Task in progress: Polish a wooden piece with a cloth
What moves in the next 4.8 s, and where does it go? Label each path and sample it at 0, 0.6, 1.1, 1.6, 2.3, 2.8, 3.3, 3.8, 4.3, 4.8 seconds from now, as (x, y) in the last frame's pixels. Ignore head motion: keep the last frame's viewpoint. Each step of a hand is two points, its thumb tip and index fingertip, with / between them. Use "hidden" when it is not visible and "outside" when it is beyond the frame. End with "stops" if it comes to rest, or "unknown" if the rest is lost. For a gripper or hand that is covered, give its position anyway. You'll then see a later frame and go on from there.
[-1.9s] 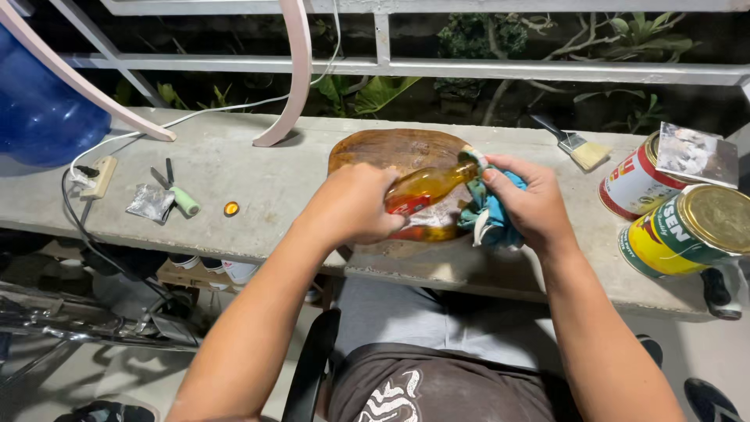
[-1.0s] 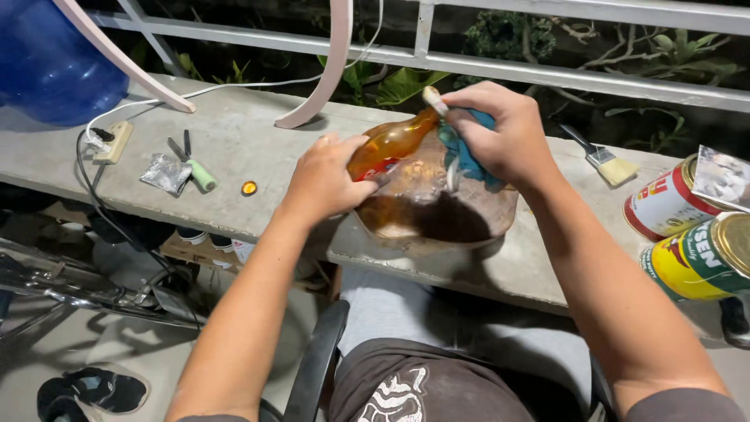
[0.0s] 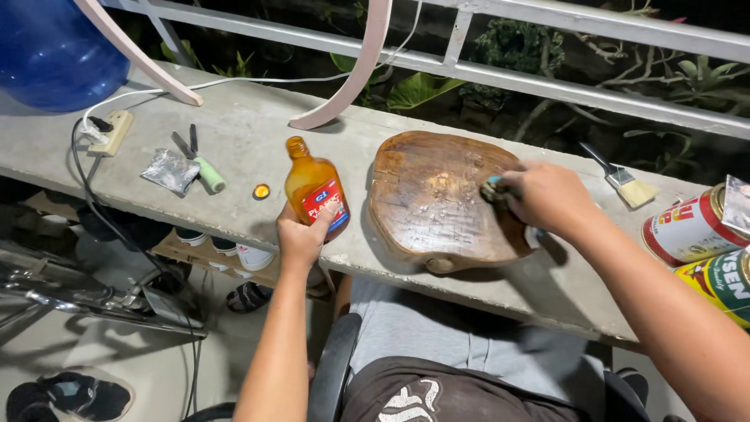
blue polishing cloth: (502, 193) (441, 185) (435, 191) (417, 167) (446, 154) (594, 237) (559, 270) (528, 278) (550, 254) (585, 215)
rounded wooden slab: (451, 200) (451, 200) (451, 200) (451, 200) (451, 200) (451, 200) (451, 200) (459, 202) (471, 206) (491, 208)
left hand: (337, 209)/(318, 195) (342, 214)/(322, 198) (343, 215)/(323, 199) (340, 214)/(320, 198) (342, 215)/(321, 199) (344, 222)/(312, 205) (341, 262)/(337, 253) (360, 213)/(360, 198) (392, 242)/(383, 219) (444, 279)/(424, 241)
right hand: (507, 200)/(503, 191) (436, 185)/(434, 185) (411, 197)/(410, 197) (415, 168)/(422, 164) (436, 148)/(444, 140) (574, 219)/(560, 198) (569, 234)/(562, 270) (541, 252)/(549, 243) (571, 224)/(577, 214) (595, 187)/(601, 175)

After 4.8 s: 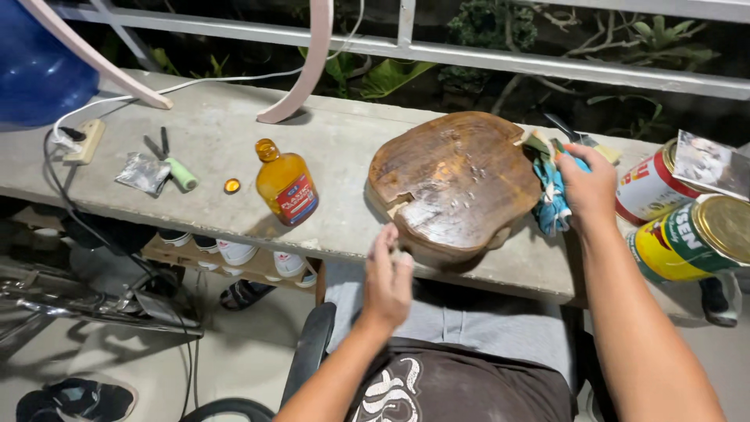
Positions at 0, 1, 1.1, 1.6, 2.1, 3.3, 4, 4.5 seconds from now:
blue polishing cloth: (551, 185) (489, 149) (491, 153) (474, 211) (517, 189) (482, 181) (450, 233) (456, 234)
rounded wooden slab: (455, 185) (418, 189) stops
left hand: (407, 256)/(389, 222) (346, 237)/(339, 214) (352, 240)/(340, 216) (390, 263)/(341, 210) stops
right hand: (557, 157)/(563, 145) (495, 128)/(497, 117) (494, 128)/(497, 115) (483, 224)/(478, 216) (517, 168)/(512, 161) (482, 185)/(477, 170) (462, 229)/(449, 229) (463, 237)/(456, 234)

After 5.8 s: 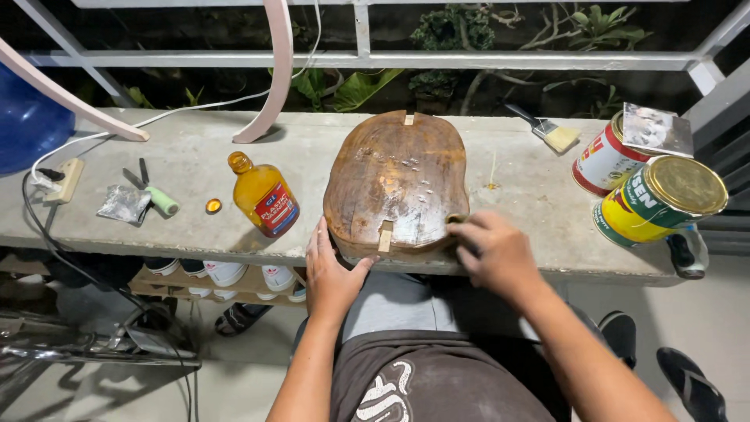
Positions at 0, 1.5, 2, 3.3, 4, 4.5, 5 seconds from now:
blue polishing cloth: (461, 230) (462, 245) (469, 260) (436, 305) (471, 327) (470, 322) (408, 305)
rounded wooden slab: (396, 185) (396, 185) (396, 204) (402, 208) stops
left hand: (375, 262)/(321, 218) (335, 225)/(322, 208) (334, 256)/(325, 234) (378, 283)/(332, 261) (353, 294)/(355, 289) (261, 241)/(209, 229) (274, 217)/(215, 200)
right hand: (455, 251)/(447, 235) (466, 214)/(470, 201) (471, 227)/(473, 213) (439, 283)/(442, 281) (468, 298)/(465, 289) (471, 285)/(471, 274) (402, 282)/(402, 255)

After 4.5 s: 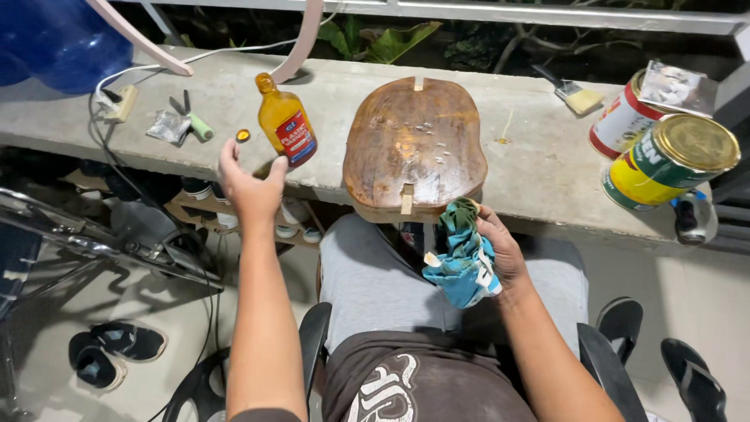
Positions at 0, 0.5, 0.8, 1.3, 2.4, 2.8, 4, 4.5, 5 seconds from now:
amber varnish bottle with red label: (286, 123) (286, 123) (286, 126) (347, 210) (475, 209) (470, 209) (301, 166) (324, 200) (329, 211)
blue polishing cloth: (464, 256) (408, 231) (389, 219) (416, 209) (511, 243) (510, 250) (482, 230) (448, 233) (450, 248)
left hand: (283, 164)/(240, 146) (297, 145)/(247, 124) (307, 137)/(276, 123) (360, 228)/(339, 199) (447, 223)/(455, 193) (444, 225)/(452, 195) (318, 181)/(291, 159) (340, 214)/(314, 196) (344, 225)/(318, 201)
right hand: (470, 222)/(471, 212) (403, 208)/(408, 187) (389, 195)/(397, 178) (425, 181)/(429, 149) (523, 211)/(528, 195) (521, 218)/(525, 205) (489, 204)/(493, 190) (449, 223)/(449, 220) (457, 228)/(456, 226)

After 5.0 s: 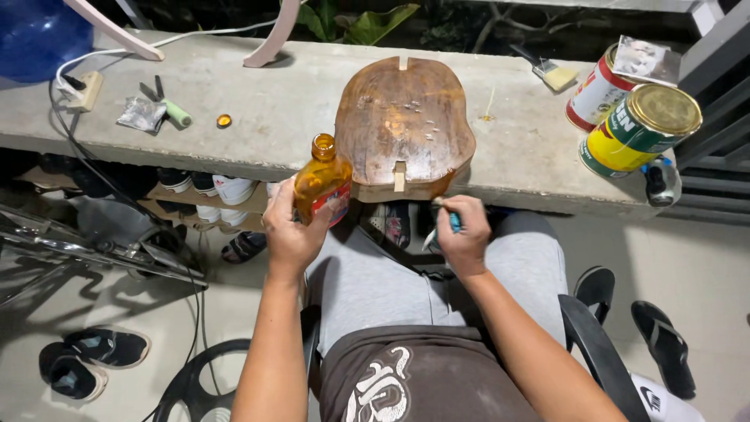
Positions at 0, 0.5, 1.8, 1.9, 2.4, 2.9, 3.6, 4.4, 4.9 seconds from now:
amber varnish bottle with red label: (323, 185) (337, 191) (352, 195) (355, 193) (350, 196) (342, 194) (332, 195) (388, 217) (399, 221)
blue polishing cloth: (441, 223) (455, 187) (454, 195) (437, 216) (442, 214) (431, 201) (413, 218) (456, 222) (472, 231)
left hand: (338, 201)/(310, 178) (351, 207)/(325, 183) (365, 212)/(340, 186) (368, 211)/(344, 185) (364, 212)/(339, 184) (356, 213)/(331, 187) (347, 216)/(322, 190) (383, 245)/(376, 208) (380, 249)/(383, 213)
right hand: (446, 203)/(445, 200) (451, 180)/(448, 169) (470, 174)/(474, 173) (450, 192)/(455, 190) (448, 196)/(453, 194) (426, 194)/(426, 196) (416, 222)/(413, 217) (458, 196)/(455, 184) (455, 210)/(453, 197)

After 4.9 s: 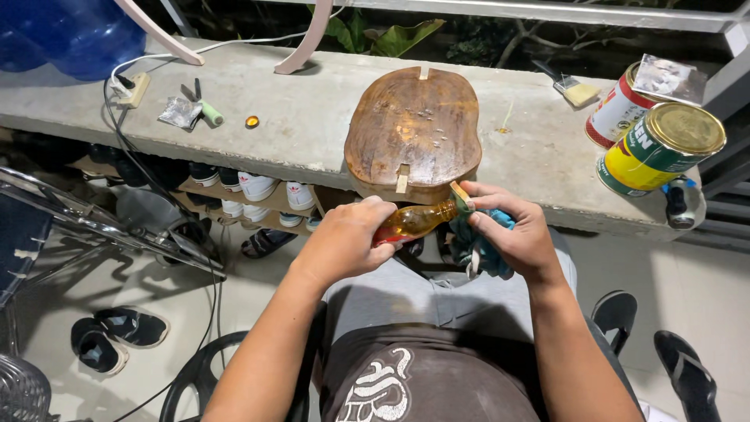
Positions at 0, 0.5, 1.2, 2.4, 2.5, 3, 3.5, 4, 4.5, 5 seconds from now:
amber varnish bottle with red label: (409, 223) (425, 216) (420, 202) (369, 229) (369, 231) stops
blue polishing cloth: (480, 237) (483, 242) (481, 226) (423, 213) (433, 201) (429, 203) (419, 201) (450, 200) (429, 227) (449, 219)
left hand: (389, 249)/(395, 215) (401, 233)/(405, 208) (398, 230)/(402, 197) (373, 250)/(360, 221) (371, 250)/(358, 220) (379, 255)/(365, 225) stops
right hand: (464, 215)/(463, 203) (472, 211)/(472, 201) (477, 195)/(477, 185) (427, 210)/(420, 211) (435, 202)/(428, 201) (431, 207)/(425, 211) (423, 200)/(417, 201) (418, 203)/(410, 202) (415, 219)/(407, 217) (452, 203)/(451, 198)

